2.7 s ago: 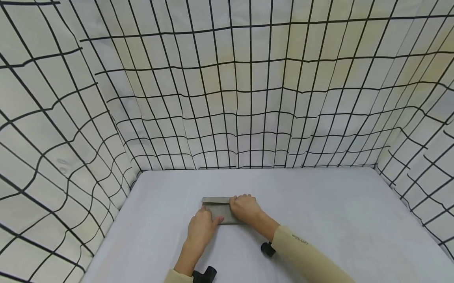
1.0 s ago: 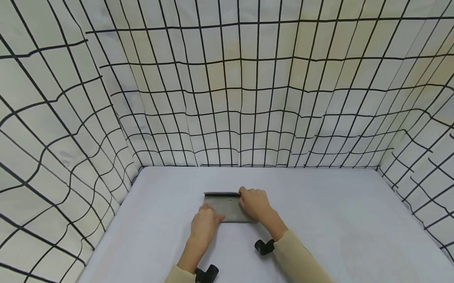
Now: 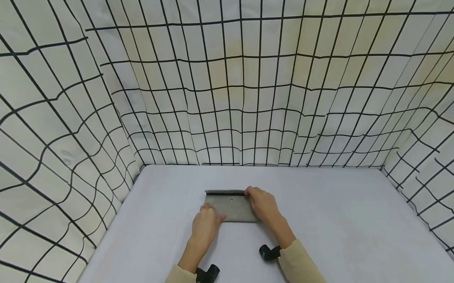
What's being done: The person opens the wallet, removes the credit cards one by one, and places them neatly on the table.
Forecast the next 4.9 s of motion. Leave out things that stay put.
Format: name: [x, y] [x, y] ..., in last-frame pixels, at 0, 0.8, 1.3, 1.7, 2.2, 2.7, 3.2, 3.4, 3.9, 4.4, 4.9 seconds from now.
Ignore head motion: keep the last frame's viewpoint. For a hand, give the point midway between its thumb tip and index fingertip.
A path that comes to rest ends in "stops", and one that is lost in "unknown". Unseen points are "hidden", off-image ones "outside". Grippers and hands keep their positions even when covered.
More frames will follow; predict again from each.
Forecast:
left hand: [210, 212] [210, 212] [210, 208] [210, 205] [206, 199] [202, 196] [198, 193] [195, 193] [195, 195] [192, 206] [191, 225]
right hand: [239, 193] [241, 189] [247, 189] stops

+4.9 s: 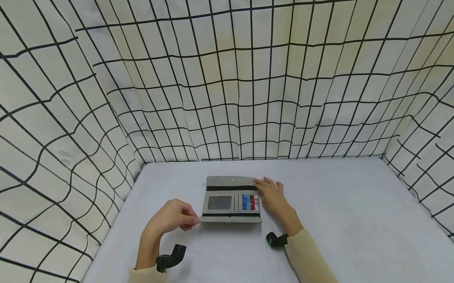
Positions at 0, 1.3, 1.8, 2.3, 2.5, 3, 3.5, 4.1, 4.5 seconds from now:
gray folding wallet: [232, 201] [232, 208] stops
left hand: [190, 221] [193, 233] [197, 231] stops

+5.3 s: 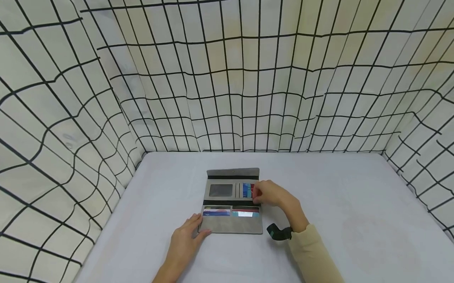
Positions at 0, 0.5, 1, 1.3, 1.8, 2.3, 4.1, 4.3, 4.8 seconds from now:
right hand: [245, 200] [244, 210] [244, 212] [244, 212] [244, 212] [245, 211] [245, 206] [246, 204] [247, 211]

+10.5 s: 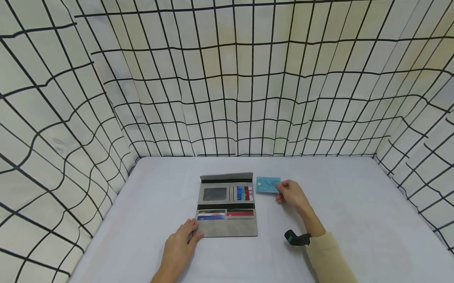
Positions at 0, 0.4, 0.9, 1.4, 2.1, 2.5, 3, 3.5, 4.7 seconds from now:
teal credit card: [268, 185] [266, 176] [267, 171] stops
right hand: [269, 185] [266, 176] [266, 172] [268, 169] [269, 169] [267, 170] [260, 179] [246, 197] [241, 212]

